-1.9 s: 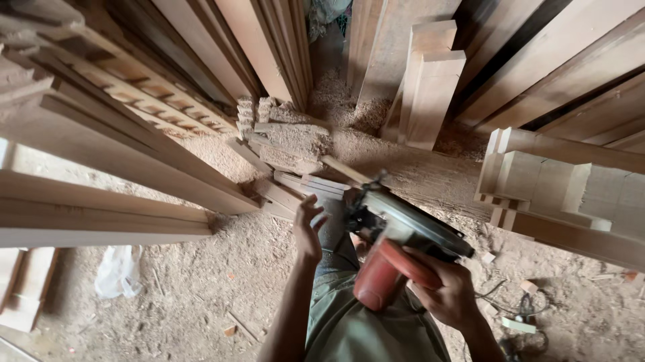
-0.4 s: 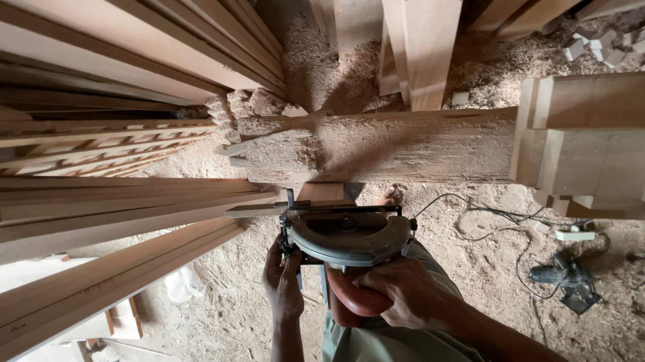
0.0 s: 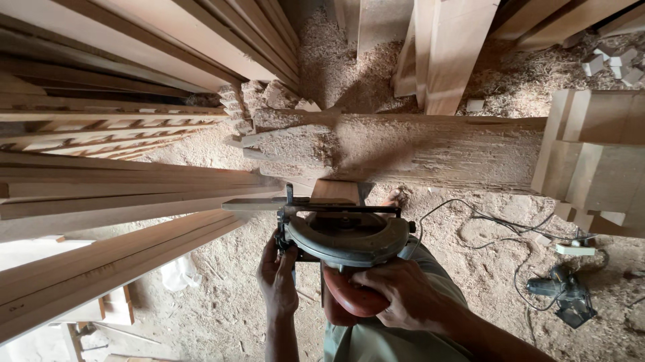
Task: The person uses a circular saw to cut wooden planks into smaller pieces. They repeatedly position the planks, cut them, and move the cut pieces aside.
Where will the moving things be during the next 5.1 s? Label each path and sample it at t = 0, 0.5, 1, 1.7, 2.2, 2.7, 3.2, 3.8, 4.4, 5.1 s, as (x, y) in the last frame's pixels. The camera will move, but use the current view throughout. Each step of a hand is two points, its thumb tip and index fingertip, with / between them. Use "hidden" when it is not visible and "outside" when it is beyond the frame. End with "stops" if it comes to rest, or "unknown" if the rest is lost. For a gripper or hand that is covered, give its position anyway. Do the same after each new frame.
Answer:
circular saw with red handle: (348, 251) (332, 251) (412, 325) outside outside outside outside outside outside outside
short wooden plank: (336, 192) (336, 192) (336, 192) (336, 192) (336, 192) (335, 198) (331, 213) (236, 229) outside outside
short wooden plank: (612, 179) (612, 179) (612, 179) (612, 179) (612, 179) (612, 179) (612, 179) (612, 179) (612, 179) outside
left hand: (292, 250)/(280, 229) (276, 250)/(266, 230) (344, 352)/(318, 308) outside (421, 353)/(434, 332) (362, 291)/(357, 276) (347, 299)/(349, 301) outside outside outside
right hand: (371, 305)/(354, 285) (344, 308)/(320, 274) outside outside outside outside/(508, 345) outside/(538, 353) outside/(549, 350) outside outside

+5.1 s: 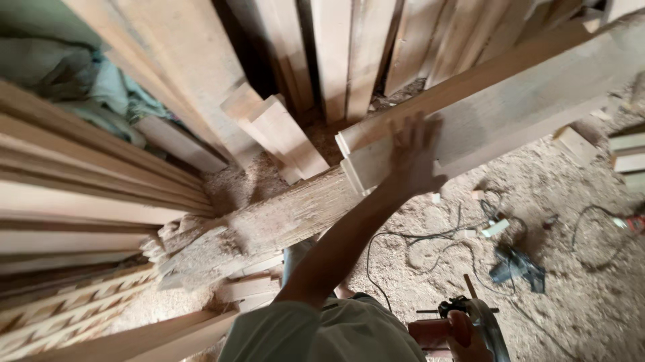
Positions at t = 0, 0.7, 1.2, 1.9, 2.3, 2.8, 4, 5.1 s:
circular saw with red handle: (466, 330) (467, 316) (447, 300) hidden hidden hidden (298, 290) (256, 294)
short wooden plank: (494, 119) (359, 275) outside (266, 300) (250, 280) (255, 269) (252, 278) (252, 278)
left hand: (445, 180)/(439, 116) outside/(293, 338) outside (215, 339)/(238, 307) (194, 334)/(228, 294) (206, 321)/(246, 281) (257, 316)/(240, 301) (218, 313)/(213, 302)
right hand: (441, 313)/(448, 303) (448, 311)/(449, 297) (432, 312)/(431, 282) unknown

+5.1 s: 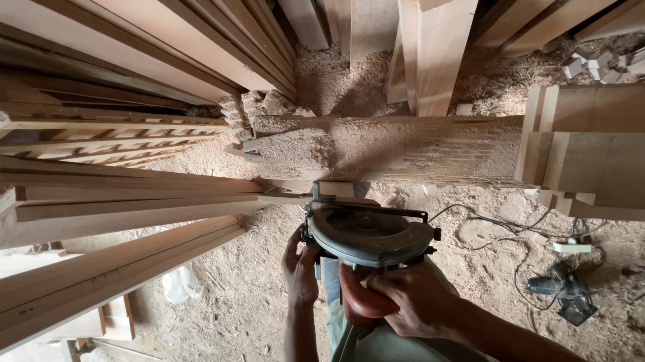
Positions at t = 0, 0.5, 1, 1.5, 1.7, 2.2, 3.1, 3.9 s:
circular saw with red handle: (368, 249) (348, 245) (330, 244) (320, 269) (390, 271) (416, 263) (389, 246) (344, 244)
left hand: (314, 243)/(307, 224) (296, 239)/(290, 221) (279, 236)/(275, 221) (260, 265)/(253, 245) (308, 270)/(293, 247) (356, 257)/(338, 231) (335, 243)/(324, 224) (294, 246)/(282, 225)
right hand: (380, 306)/(369, 288) (354, 301)/(345, 283) (340, 296)/(327, 278) (344, 333)/(316, 297) (397, 339)/(370, 300) (435, 326)/(409, 290) (420, 299)/(401, 276) (369, 288)/(352, 271)

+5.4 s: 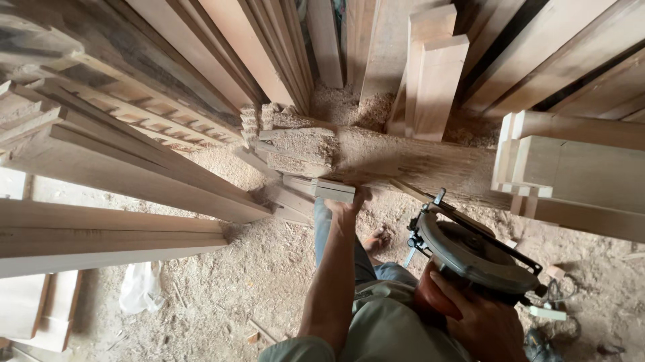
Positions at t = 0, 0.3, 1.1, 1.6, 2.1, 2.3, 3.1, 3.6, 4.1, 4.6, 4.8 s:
circular saw with red handle: (469, 263) (490, 267) (503, 275) (478, 254) (410, 220) (398, 213) (371, 200) (348, 195) (334, 195) (320, 193) (296, 185)
short wooden plank: (335, 192) (341, 218) (342, 211) (330, 190) stops
left hand: (334, 178)/(355, 175) (341, 216)/(357, 217) (345, 198)/(347, 200) (329, 172)/(330, 173) (346, 214)/(328, 191) (344, 210)/(330, 191) (322, 196)/(318, 183) (301, 192)/(298, 180) (287, 186)/(287, 177) (274, 185)/(273, 174) (250, 182)/(247, 172)
right hand: (449, 314)/(434, 271) (467, 315)/(453, 279) (475, 326)/(459, 283) (457, 304)/(441, 265) (422, 264)/(415, 241) (406, 250)/(401, 232) (381, 240)/(372, 223) (352, 231)/(346, 217) (337, 236)/(330, 214) (326, 233)/(317, 214) (302, 226)/(289, 197)

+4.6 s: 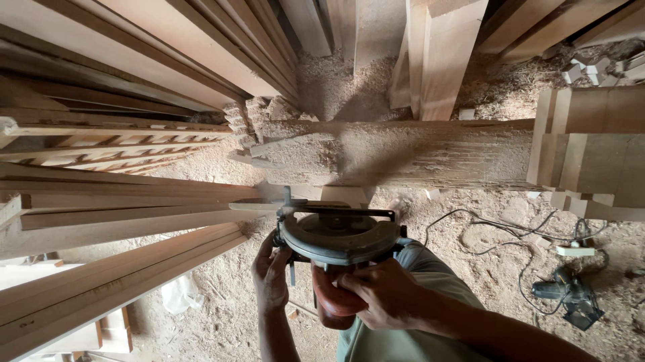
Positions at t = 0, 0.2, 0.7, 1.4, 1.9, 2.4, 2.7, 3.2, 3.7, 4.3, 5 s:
circular saw with red handle: (340, 249) (311, 250) (428, 268) (425, 260) (401, 254) (377, 250) (364, 250) (345, 251) (350, 282) (544, 299) (570, 307)
short wooden plank: (344, 196) (344, 196) (344, 196) (344, 196) (344, 196) (344, 196) (344, 196) (344, 196) (344, 196) (338, 208) (339, 265)
left hand: (286, 248)/(282, 228) (259, 252)/(252, 234) (291, 291)/(279, 271) (364, 262)/(347, 236) (345, 252)/(336, 231) (323, 251)/(312, 231) (311, 252)/(301, 233) (291, 252)/(282, 233) (278, 285)/(268, 258) (335, 217)/(369, 210) (388, 321)/(358, 279)
right hand: (357, 305)/(343, 285) (330, 310)/(309, 287) (424, 335)/(414, 307) (448, 320)/(434, 289) (434, 309)/(416, 292) (404, 308)/(388, 289) (388, 305)/(371, 283) (360, 300)/(341, 272) (392, 348)/(365, 324) (516, 351)/(497, 315) (534, 348)/(517, 320)

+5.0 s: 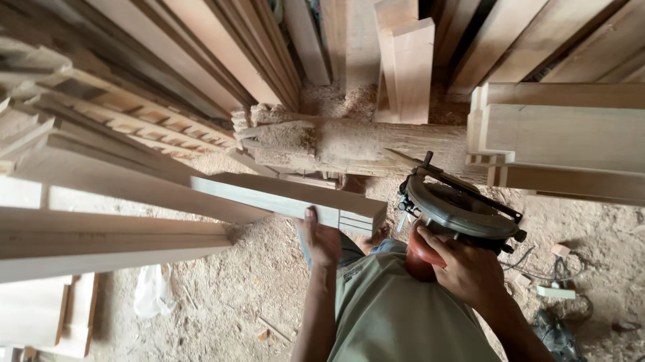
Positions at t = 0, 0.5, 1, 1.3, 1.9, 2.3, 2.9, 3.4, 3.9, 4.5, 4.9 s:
circular saw with red handle: (459, 214) (456, 215) (458, 221) (455, 222) (444, 221) (433, 219) (418, 213) (395, 197) (363, 188) (349, 181) (334, 182)
short wooden plank: (290, 201) (202, 221) (255, 186) (273, 190) (308, 198) (305, 191) (318, 179) (309, 173) stops
left hand: (310, 210)/(296, 190) (168, 247)/(168, 225) (261, 189)/(183, 193) (288, 189)/(221, 181) (325, 209)/(274, 200) (323, 193)/(277, 188) (330, 173)/(286, 165) (317, 183)/(282, 166) (312, 189)/(297, 172) (301, 183)/(297, 168) (288, 184)/(288, 172)
right hand: (436, 259)/(418, 226) (433, 265)/(418, 229) (433, 269)/(423, 228) (425, 269)/(414, 229) (417, 268)/(402, 230) (412, 266)/(394, 232) (404, 261)/(382, 224) (392, 241)/(384, 210) (374, 228)/(367, 205) (362, 219)/(350, 203) (340, 217)/(330, 201)

